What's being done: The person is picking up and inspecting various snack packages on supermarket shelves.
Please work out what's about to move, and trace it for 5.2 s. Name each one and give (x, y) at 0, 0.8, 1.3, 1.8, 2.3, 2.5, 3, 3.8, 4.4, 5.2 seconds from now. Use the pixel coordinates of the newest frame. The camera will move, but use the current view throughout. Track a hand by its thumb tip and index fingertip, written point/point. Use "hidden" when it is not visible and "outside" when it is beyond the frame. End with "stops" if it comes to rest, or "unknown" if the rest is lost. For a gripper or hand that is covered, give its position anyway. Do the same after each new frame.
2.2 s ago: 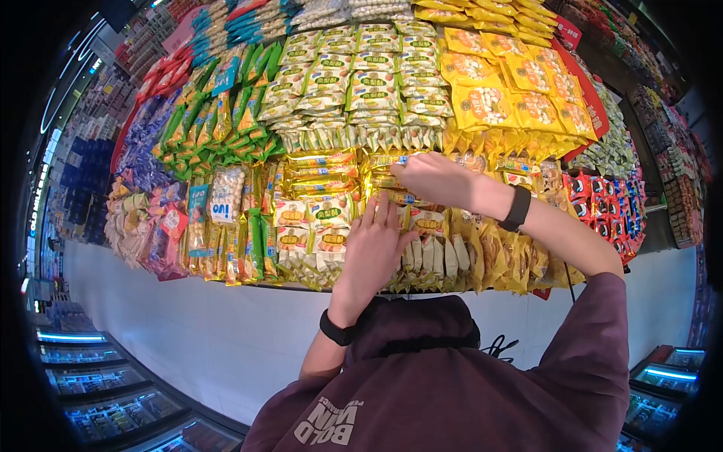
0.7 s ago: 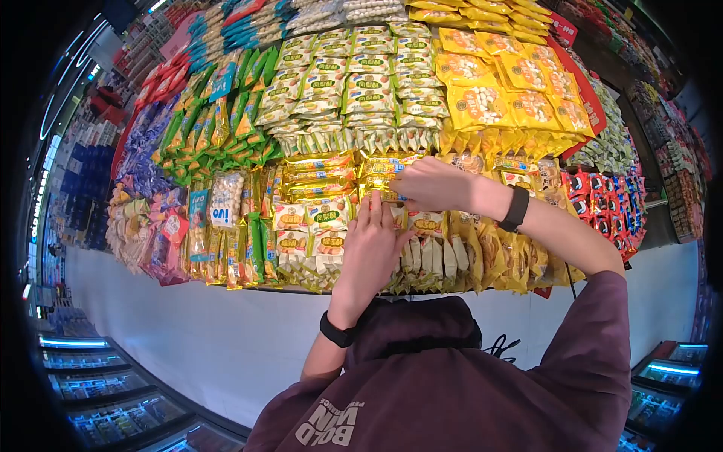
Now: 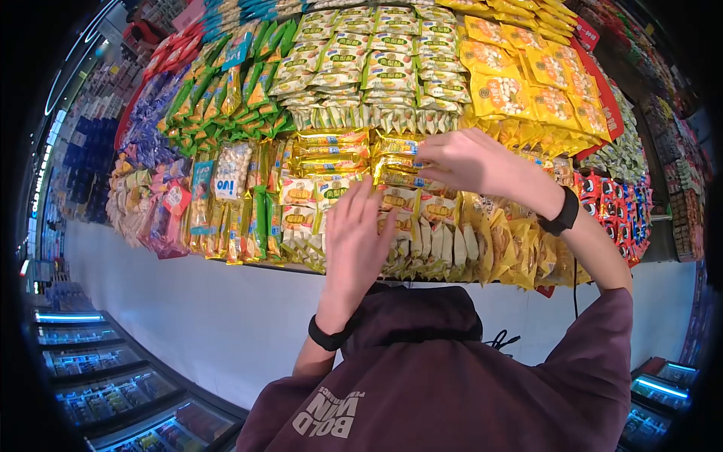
green and white pineapple cake packet: (337, 191) (376, 214) (432, 257) (367, 227) (339, 235) (339, 230) (327, 218) (339, 206) (336, 217) (340, 220)
left hand: (394, 215)/(378, 186) (380, 235)/(354, 192) (430, 276)/(420, 233) (335, 220)/(339, 217) (301, 217)/(300, 218) (297, 216)/(296, 218) (283, 208)/(288, 207) (304, 218)/(300, 190) (325, 227)/(326, 204) (325, 231)/(325, 211)
right hand: (430, 172)/(434, 163) (446, 230)/(438, 193) (437, 264)/(440, 230) (385, 212)/(388, 210) (355, 218)/(357, 228) (358, 210)/(358, 218) (343, 227)/(344, 242) (360, 214)/(363, 233) (337, 227)/(345, 207) (337, 233)/(347, 209)

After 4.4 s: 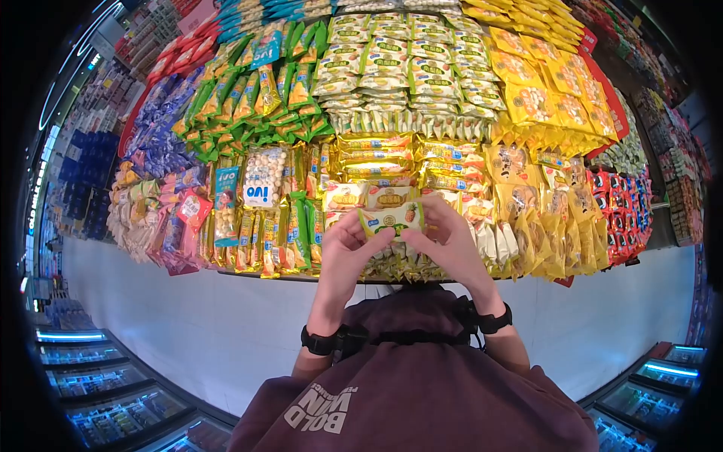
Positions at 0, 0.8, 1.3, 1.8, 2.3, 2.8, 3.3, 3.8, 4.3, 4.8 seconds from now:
green and white pineapple cake packet: (391, 220) (395, 224) (387, 205) (399, 213) (397, 228) (395, 228) (397, 234) (398, 234) (407, 230) (399, 238)
left hand: (389, 231)/(386, 207) (389, 234)/(385, 215) (384, 229)/(379, 205) (372, 229)/(364, 207) (378, 230)/(373, 207) (376, 228)/(374, 206) (385, 246)/(381, 224) (388, 237)/(382, 209) (379, 233)/(389, 218) (401, 252)/(396, 230)
right hand: (405, 229)/(408, 209) (404, 235)/(409, 212) (388, 249)/(397, 209) (402, 232)/(408, 206) (409, 225)/(408, 207) (411, 221)/(405, 208) (395, 246)/(398, 219) (394, 260)/(406, 215) (405, 253)/(408, 212) (409, 254)/(396, 233)

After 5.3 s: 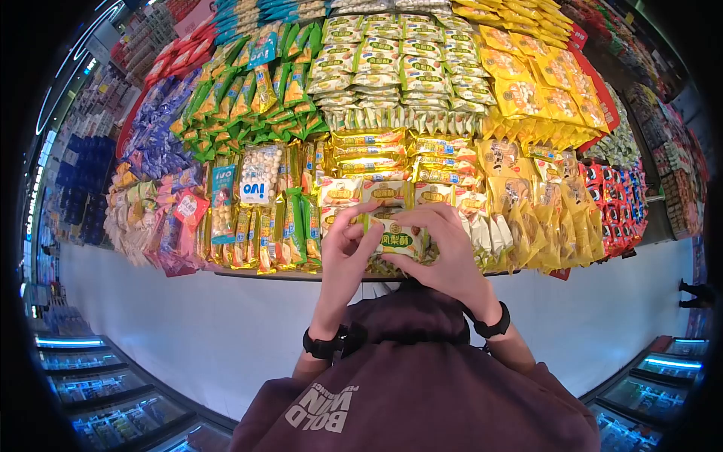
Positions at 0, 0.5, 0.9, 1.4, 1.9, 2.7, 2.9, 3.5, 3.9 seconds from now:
green and white pineapple cake packet: (395, 237) (414, 254) (444, 199) (469, 88) stops
left hand: (380, 227)/(375, 205) (399, 249)/(401, 228) (407, 229)/(408, 208) (427, 207)/(429, 195) (441, 205)/(443, 198) (434, 210)/(436, 203) (430, 211)/(433, 204) (411, 220)/(414, 213) (419, 218)/(421, 211)
right hand: (390, 258)/(402, 226) (422, 270)/(423, 245) (462, 210)/(456, 180) (478, 94)/(477, 81) (474, 88)/(465, 63) (471, 87)/(467, 63) (466, 42)/(457, 26) (426, 38)/(419, 23) (419, 33)/(413, 20)

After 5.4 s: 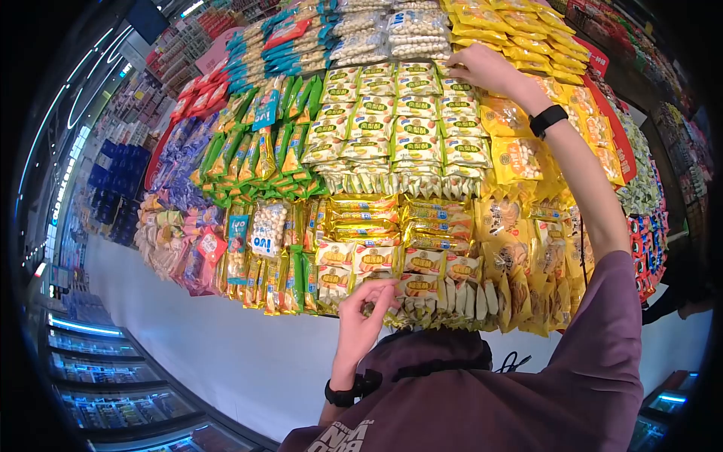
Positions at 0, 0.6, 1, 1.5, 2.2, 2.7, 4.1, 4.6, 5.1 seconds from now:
long green snack bar: (297, 279) (297, 279) (297, 279) (297, 279) (297, 279) (293, 274) (345, 314) (365, 327) (347, 334)
left hand: (390, 291)/(394, 282) (378, 300)/(384, 291) (375, 303)/(382, 294) (343, 305)/(341, 289) (296, 305)/(287, 299) (302, 297)/(285, 281) (357, 326)/(349, 318) (342, 328)/(367, 334) (327, 336)/(346, 336)
right hand: (453, 74)/(455, 67) (434, 68)/(432, 62) (389, 216)/(382, 213) (344, 252)/(320, 252) (344, 311)/(331, 300) (336, 333)/(329, 321) (358, 340)/(349, 312) (389, 328)/(386, 318) (366, 341)/(367, 330)

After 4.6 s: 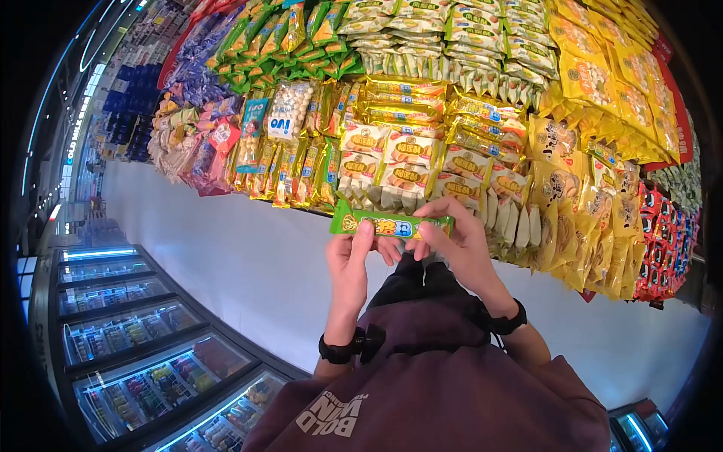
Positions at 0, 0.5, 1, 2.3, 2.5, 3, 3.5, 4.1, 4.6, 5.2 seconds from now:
long green snack bar: (391, 225) (367, 231) (278, 225) hidden hidden (310, 29) stops
long gold snack bar: (293, 31) (293, 31) (293, 31) (284, 27) (263, 47) (275, 169) (311, 162) (316, 152) (314, 162) (314, 163)
left hand: (362, 221)/(392, 235) (341, 229)/(365, 235) (261, 249)/(262, 233) (261, 215)/(269, 205) (255, 205)/(263, 194) (254, 160)/(260, 145) (300, 174)/(307, 150) (274, 151)/(293, 143) (265, 153)/(296, 157) (298, 177)/(292, 154)
right hand: (421, 229)/(418, 217) (389, 243)/(392, 230) (268, 248)/(282, 243) (279, 34)/(295, 12) (259, 55)/(277, 32) (277, 178)/(283, 156) (290, 192)/(319, 136) (358, 141)/(353, 146) (355, 141)/(355, 151) (326, 173)/(332, 153)

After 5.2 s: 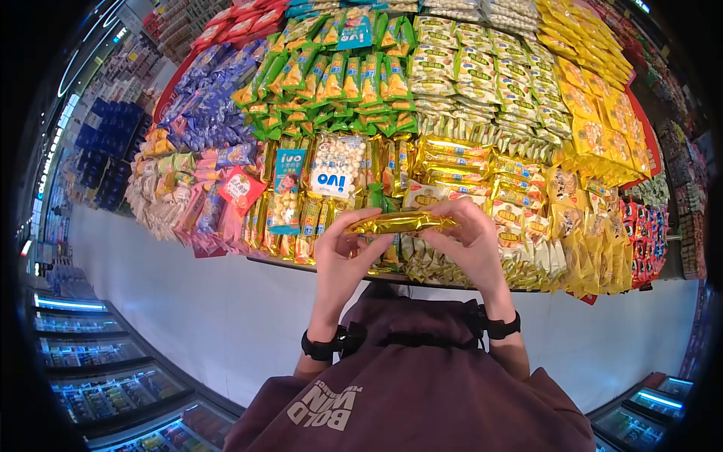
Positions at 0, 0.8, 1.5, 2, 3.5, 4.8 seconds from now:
long gold snack bar: (400, 224) (396, 226) (408, 208) (393, 217) (408, 226) (417, 223)
left hand: (386, 239)/(377, 214) (386, 241)/(380, 219) (396, 223)/(384, 197) (385, 232)/(369, 208) (393, 228)/(395, 215) (392, 236)/(379, 208)
right hand: (427, 235)/(434, 215) (429, 237)/(438, 226) (436, 211)/(443, 193) (420, 232)/(432, 198) (393, 258)/(403, 220) (433, 234)/(433, 208)

